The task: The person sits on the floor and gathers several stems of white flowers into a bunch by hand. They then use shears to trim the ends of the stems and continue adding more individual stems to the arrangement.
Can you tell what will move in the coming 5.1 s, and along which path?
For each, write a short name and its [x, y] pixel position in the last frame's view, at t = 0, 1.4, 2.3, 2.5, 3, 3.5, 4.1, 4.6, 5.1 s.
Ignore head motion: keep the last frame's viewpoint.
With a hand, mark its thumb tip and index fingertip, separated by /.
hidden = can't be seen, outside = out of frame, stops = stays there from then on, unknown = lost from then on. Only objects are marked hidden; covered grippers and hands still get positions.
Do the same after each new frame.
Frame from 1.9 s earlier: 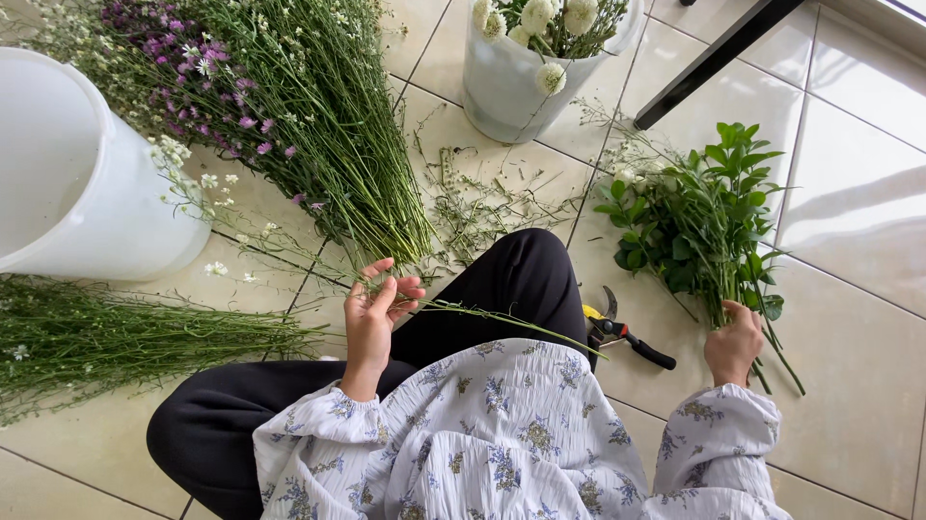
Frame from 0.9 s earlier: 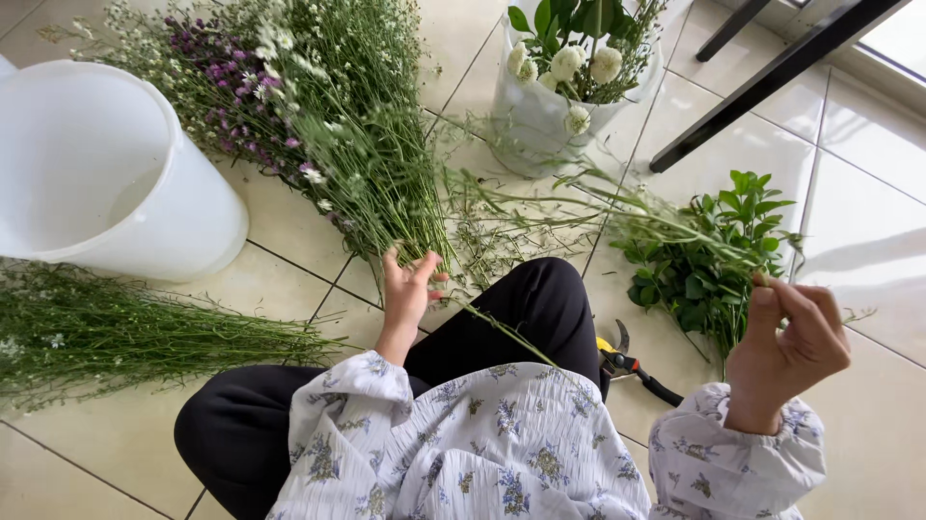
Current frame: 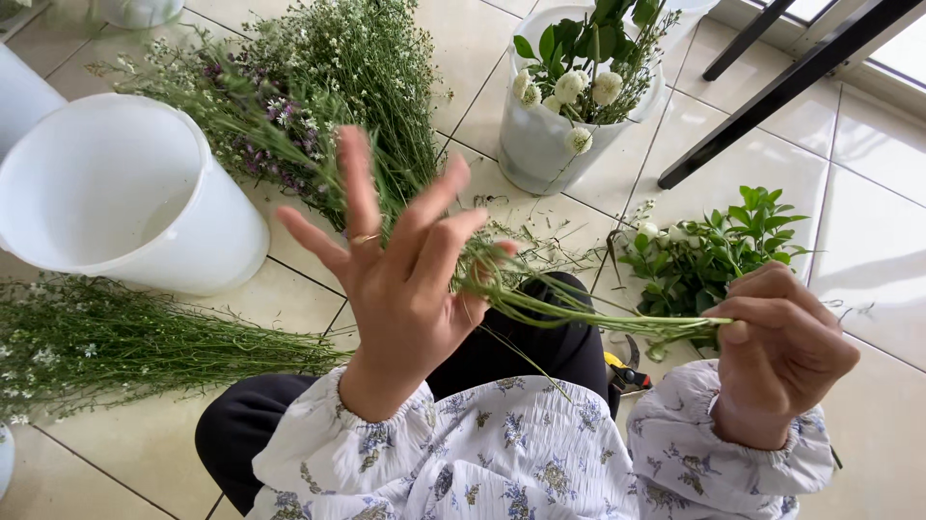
bunch of thin green stem offcuts: [499, 289] [509, 248] [477, 289] [472, 291] [433, 294] [459, 276] [647, 73] [642, 98] [619, 101]
left hand: [498, 277]/[484, 220] [475, 259]/[447, 299] [440, 253]/[493, 245] [420, 253]/[483, 274] [333, 238]/[380, 262] [367, 244]/[415, 243] [339, 270]/[361, 266] [342, 271]/[359, 269] [345, 270]/[353, 272]
right hand: [722, 318]/[715, 310] [558, 269]/[582, 241] [477, 268]/[474, 279] [480, 266]/[487, 270] [455, 340]/[442, 306] [522, 295]/[517, 316] [685, 52]/[683, 47] [641, 51]/[631, 57] [465, 315]/[472, 291]

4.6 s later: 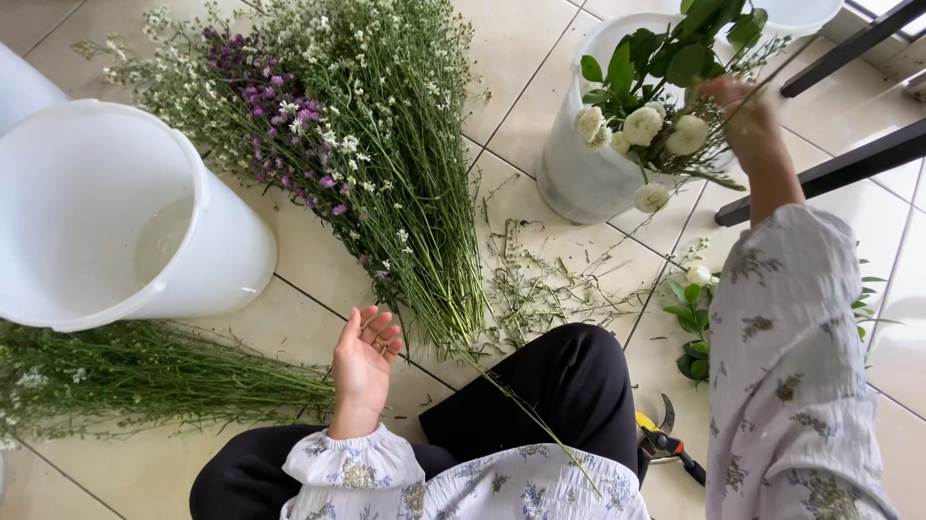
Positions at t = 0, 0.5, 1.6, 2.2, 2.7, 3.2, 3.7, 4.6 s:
long stem of small white daisy flowers: [485, 373] [485, 373] [474, 344] [471, 369] [482, 375] [484, 379] [482, 371] [394, 395]
bunch of thin green stem offcuts: [716, 123] [703, 148] hidden hidden hidden hidden hidden hidden
left hand: [354, 312]/[373, 310] [357, 312]/[366, 314] [499, 383]/[453, 289] [421, 411]/[368, 350] [421, 429]/[382, 379] [425, 430]/[396, 382] [433, 414]/[368, 365] [363, 397]/[277, 351]
right hand: [730, 72]/[717, 81] [488, 370]/[496, 339] [560, 469]/[548, 442] [642, 422]/[637, 407] [643, 413]/[637, 399] [639, 408]/[633, 396] [626, 379]/[619, 373] [475, 436]/[482, 354]

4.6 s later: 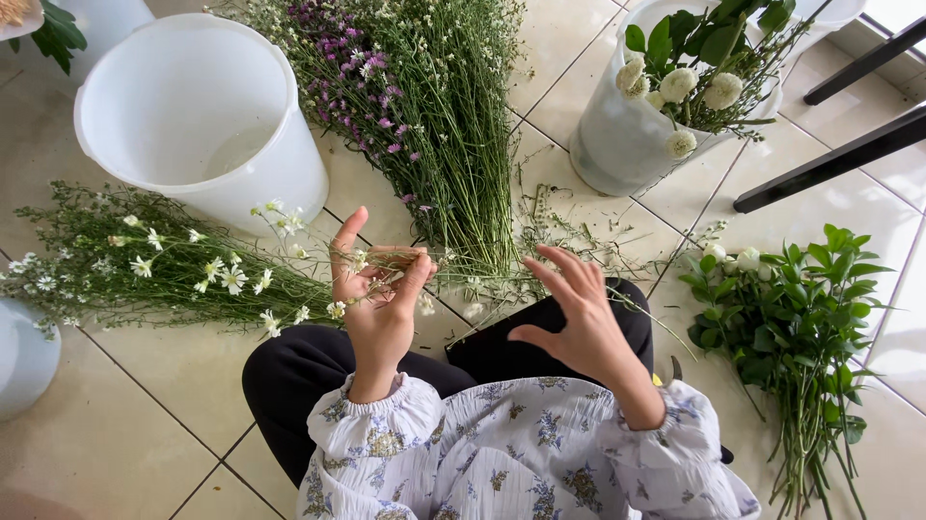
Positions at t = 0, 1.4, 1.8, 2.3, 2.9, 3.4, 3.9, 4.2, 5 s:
long stem of small white daisy flowers: [449, 272] [440, 257] [561, 275] [510, 292] [486, 286] [483, 282] [484, 293] stops
left hand: [427, 260]/[361, 212] [412, 252]/[355, 203] [497, 338]/[495, 276] [550, 296]/[556, 289] [525, 292]/[532, 297] [522, 293]/[529, 283] [518, 298]/[528, 305] [512, 301]/[518, 321] [524, 295]/[535, 298]
right hand: [509, 334]/[523, 258] [511, 218]/[510, 229] [552, 212]/[543, 217] [603, 212]/[592, 215] [547, 280]/[505, 276] [537, 272]/[504, 270] [520, 286]/[511, 287] [517, 294]/[518, 297] [610, 211]/[607, 211]

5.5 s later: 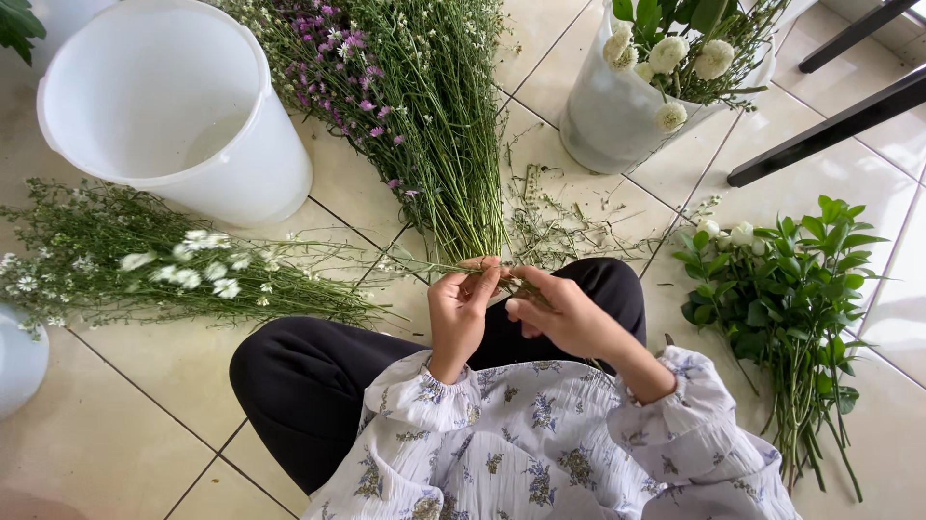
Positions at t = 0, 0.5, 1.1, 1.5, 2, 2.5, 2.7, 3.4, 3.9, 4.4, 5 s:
long stem of small white daisy flowers: [470, 270] [486, 277] [482, 291] [499, 283] [500, 295] [481, 296] [480, 296] [481, 291] [488, 289] [496, 287] [499, 291]
left hand: [499, 268]/[501, 258] [478, 291]/[437, 236] [478, 298]/[427, 238] [467, 290]/[427, 238] [473, 293]/[468, 255] [476, 307]/[461, 250] [468, 292]/[449, 228] [462, 285]/[427, 227] [511, 287]/[498, 271] [511, 276]/[507, 275] [501, 293]/[499, 282]
right hand: [512, 307]/[503, 278] [581, 280]/[569, 282] [576, 291]/[573, 287] [580, 301]/[578, 298] [522, 313]/[524, 284] [472, 273]/[460, 277] [474, 266]/[469, 275] [510, 247]/[492, 251] [479, 246]/[475, 250] [514, 226]/[507, 223] [523, 279]/[511, 280]

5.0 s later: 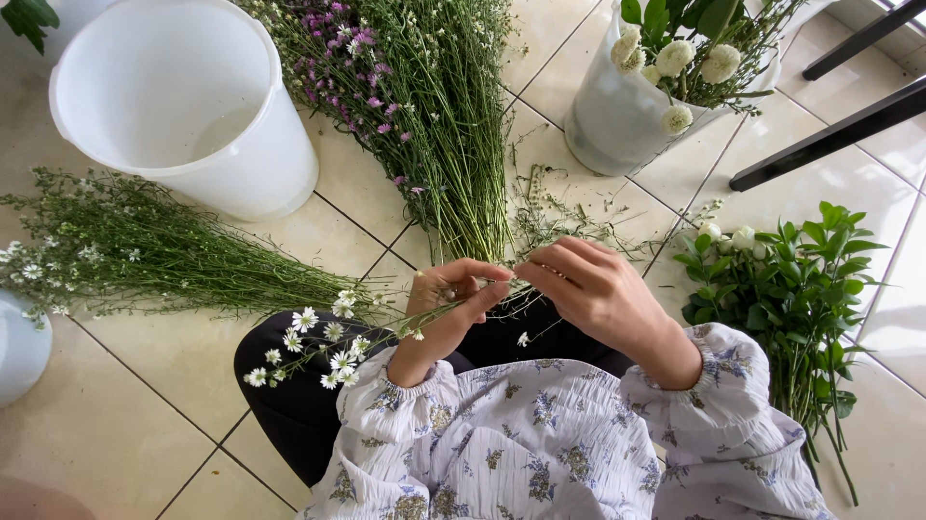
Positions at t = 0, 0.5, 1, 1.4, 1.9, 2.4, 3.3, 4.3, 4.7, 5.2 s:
long stem of small white daisy flowers: [506, 286] [476, 286] [498, 298] [507, 292] [520, 294] [514, 292] [512, 302] [516, 299] [520, 304] [525, 294]
left hand: [508, 288]/[506, 277] [485, 286]/[478, 269] [503, 315]/[497, 271] [473, 296]/[434, 220] [487, 307]/[446, 220] [475, 289]/[476, 276] [487, 298]/[469, 283] [518, 304]/[503, 295] [510, 307]/[491, 311] [471, 268]/[451, 269]
right hand: [532, 274]/[520, 275] [601, 218]/[599, 221] [527, 308]/[529, 326] [545, 317]/[538, 309] [544, 311]/[536, 302] [549, 312]/[541, 305] [537, 321]/[527, 313] [534, 310]/[525, 308] [532, 313]/[524, 316] [542, 303]/[533, 312]

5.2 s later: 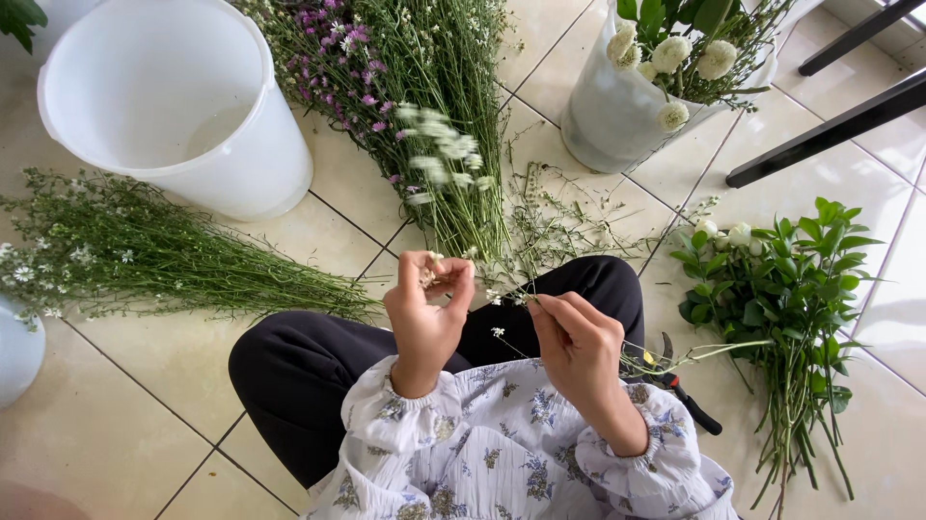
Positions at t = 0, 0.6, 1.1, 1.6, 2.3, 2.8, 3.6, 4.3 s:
long stem of small white daisy flowers: [521, 293] [520, 286] [538, 275] [590, 244] [522, 282] [511, 283] [509, 281] [509, 275]
left hand: [466, 267]/[447, 268] [513, 293]/[514, 290] [456, 259]/[459, 261] [538, 328]/[540, 232] [511, 275]/[483, 212] [499, 277]/[469, 212] [529, 308]/[481, 212] [535, 283]/[533, 272]
right hand: [538, 302]/[528, 311] [532, 290]/[529, 301] [554, 279]/[551, 291] [616, 255]/[606, 257] [560, 290]/[543, 296] [515, 284]/[514, 275] [540, 250]/[535, 248] [523, 276]/[515, 261]

